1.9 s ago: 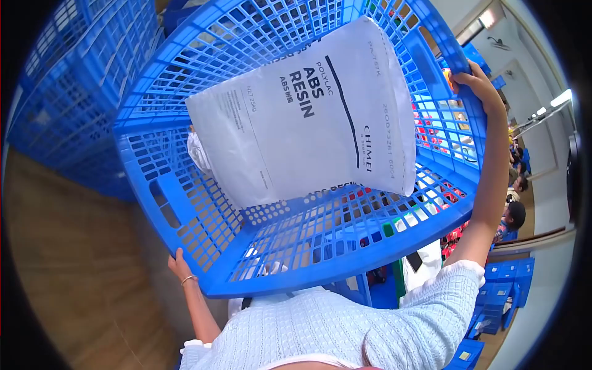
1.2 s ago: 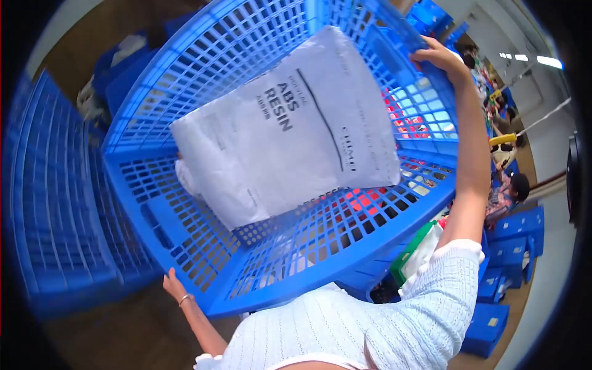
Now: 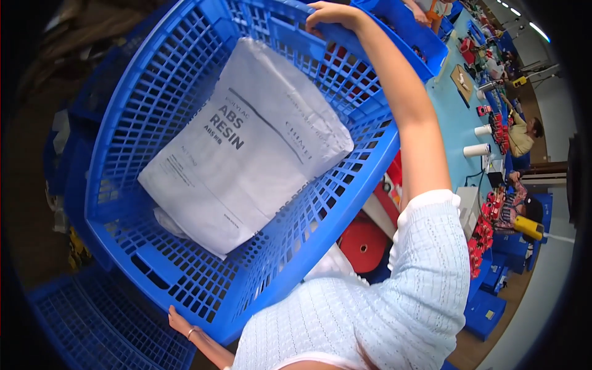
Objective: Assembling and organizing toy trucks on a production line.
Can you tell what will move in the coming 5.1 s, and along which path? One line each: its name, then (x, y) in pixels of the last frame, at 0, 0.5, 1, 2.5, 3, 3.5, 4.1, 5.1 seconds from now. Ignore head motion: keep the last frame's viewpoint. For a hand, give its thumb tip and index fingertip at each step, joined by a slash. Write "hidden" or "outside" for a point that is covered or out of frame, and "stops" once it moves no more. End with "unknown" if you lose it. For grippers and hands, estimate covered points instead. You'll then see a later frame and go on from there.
large blue slotted basket: (240, 166) (210, 184) (210, 194) stops
white ABS resin sack: (242, 148) (201, 160) (231, 153) (231, 159) (219, 188) stops
crumpled white bag: (168, 223) (153, 229) hidden (152, 208) (112, 250) outside outside outside
left hand: (169, 305)/(175, 303) (174, 306)/(176, 306) (147, 270)/(123, 263) (142, 219)/(134, 226) (96, 300)/(91, 275) outside (252, 362)/(261, 366) (231, 314)/(231, 301)
right hand: (307, 29)/(299, 22) (309, 19)/(306, 4) (319, 106)/(316, 80) (232, 207)/(230, 199) (82, 283)/(85, 274) outside outside outside

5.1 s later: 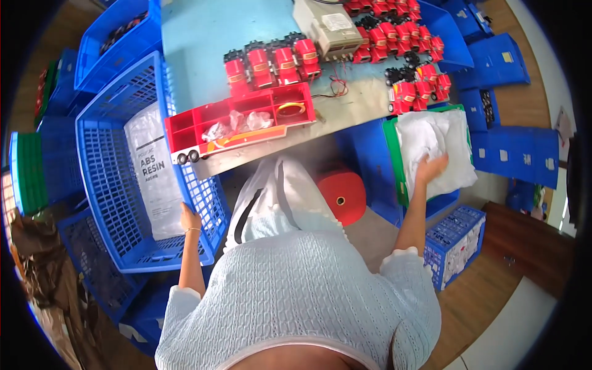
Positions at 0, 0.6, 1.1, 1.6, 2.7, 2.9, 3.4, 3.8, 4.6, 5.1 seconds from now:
red toy truck cab: (401, 94) (397, 83) (357, 104) (288, 65) (371, 61) (374, 57) (379, 90) (361, 86) (233, 114) (221, 107)
yellow-taped plug with red and black wires: (319, 96) (319, 96) (319, 96) (319, 96) (356, 116) (357, 114) hidden hidden (332, 108) hidden
left hand: (194, 214)/(180, 202) (223, 129)/(207, 102) (356, 120)/(352, 82) (266, 65)/(280, 63) (343, 69)/(348, 57) (349, 72)/(344, 50) (354, 67)/(363, 65) (335, 72)/(346, 72) (228, 109)/(212, 115) (242, 106)/(223, 96)
right hand: (427, 153)/(446, 151) (397, 77)/(411, 77) (366, 91)/(362, 81) (358, 77)/(353, 72) (379, 139)/(380, 119) (383, 166)/(378, 145) (362, 108)/(362, 106) (354, 116)/(349, 108) (328, 103)/(330, 102) (300, 101)/(294, 93)

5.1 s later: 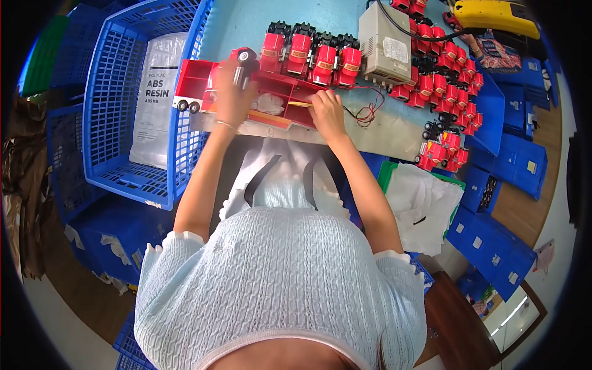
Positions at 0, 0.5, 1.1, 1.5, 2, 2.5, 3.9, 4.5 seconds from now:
red toy truck cab: (233, 79) (234, 89) (234, 89) (234, 89) (234, 89) (258, 81) (399, 263) hidden
yellow tape roll: (301, 104) (344, 97) (324, 95) (333, 105) (307, 112) hidden hidden hidden
left hand: (255, 85)/(242, 67) (338, 115)/(344, 117) (332, 120)/(340, 113) (326, 103)/(327, 105) (300, 108)/(300, 90) (246, 121)/(245, 108) (411, 219)/(425, 213) (421, 218)/(428, 213)
right hand: (313, 106)/(310, 96) (349, 112)/(356, 100) (348, 116)/(353, 113) (355, 117)/(358, 119) (362, 123)/(364, 123) (267, 101)/(271, 97) (396, 257)/(395, 264) (396, 192)/(394, 190)

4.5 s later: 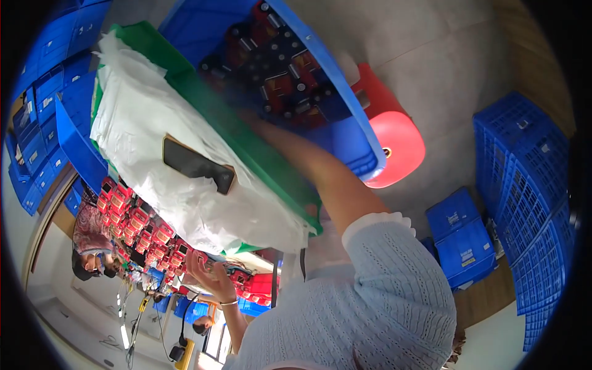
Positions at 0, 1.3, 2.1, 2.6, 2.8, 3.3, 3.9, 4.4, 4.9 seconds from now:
red toy truck cab: hidden (181, 239) (261, 343) (259, 350) (256, 351) (249, 349) (250, 342) (267, 303) (266, 291)
yellow-taped plug with red and black wires: hidden hidden (259, 299) outside outside (258, 369) hidden hidden hidden
left hand: (215, 262)/(195, 253) (178, 250)/(162, 247) (267, 352)/(262, 345) (266, 352)/(262, 350) (262, 353)/(258, 351) (257, 352)/(251, 348) (254, 343)/(247, 334) (265, 301)/(255, 301) (267, 296)/(256, 296)
right hand: (230, 119)/(233, 109) (275, 169)/(255, 153) (262, 284)/(260, 282) (266, 362)/(263, 363) (262, 362)/(259, 363) (256, 359)/(253, 360) (269, 350)/(268, 349) (280, 305)/(276, 305) (282, 291)/(278, 292)

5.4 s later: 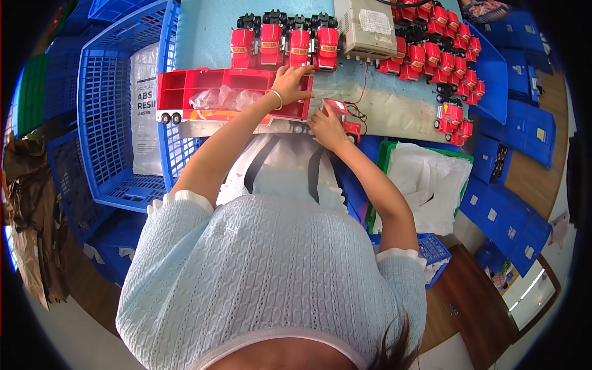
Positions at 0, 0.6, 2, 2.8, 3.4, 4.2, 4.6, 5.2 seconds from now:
red toy truck cab: (337, 120) (361, 88) (301, 49) (227, 43) (220, 46) stops
red toy truck cab: (448, 117) (448, 117) (448, 117) (453, 120) (329, 53) (355, 55) (353, 75) (355, 119)
yellow-taped plug with red and black wires: hidden (377, 107) (420, 100) (420, 100) (402, 123) (388, 124) (375, 129) hidden
left hand: (311, 95)/(313, 67) (328, 104)/(345, 111) (272, 38)/(269, 26) (241, 23)/(219, 9) (307, 56)/(326, 47) (313, 67)/(343, 65) (341, 88)/(349, 56) (335, 85)/(337, 73)
right hand: (316, 133)/(316, 127) (360, 141)/(366, 131) (402, 78)/(410, 72) (450, 122)/(474, 134) (400, 139)/(407, 113) (378, 126)/(400, 108) (326, 194)/(319, 176) (333, 137)/(333, 129)

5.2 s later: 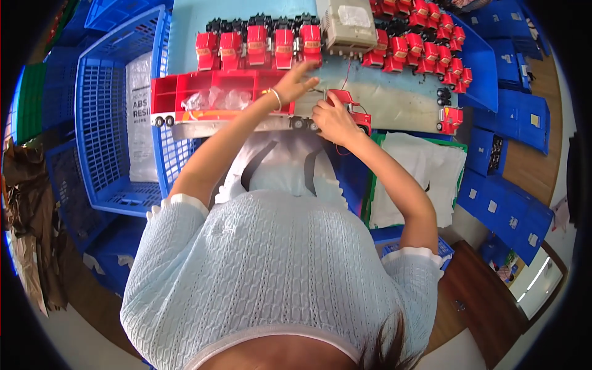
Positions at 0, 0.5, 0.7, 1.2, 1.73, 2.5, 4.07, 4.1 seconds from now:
red toy truck cab: (340, 111) (322, 113) (318, 112) (305, 129) (305, 133) hidden (290, 126) (292, 128)
blue bin of white bags: hidden hidden hidden (144, 262) (144, 262) (138, 259) (194, 240) (186, 235)
left hand: (317, 78)/(319, 67) (300, 89)/(300, 64) (297, 90)/(296, 64) (168, 184)/(154, 186) (203, 264)/(196, 270) (132, 246)/(134, 251) (221, 193)/(216, 194) (217, 182)/(211, 180)
right hand: (319, 129)/(319, 122) (303, 131)/(301, 119) (303, 132)/(300, 120) (318, 143)/(309, 103) (324, 147)/(309, 112) (181, 201)/(193, 192) (306, 140)/(304, 120) (303, 136)/(301, 119)

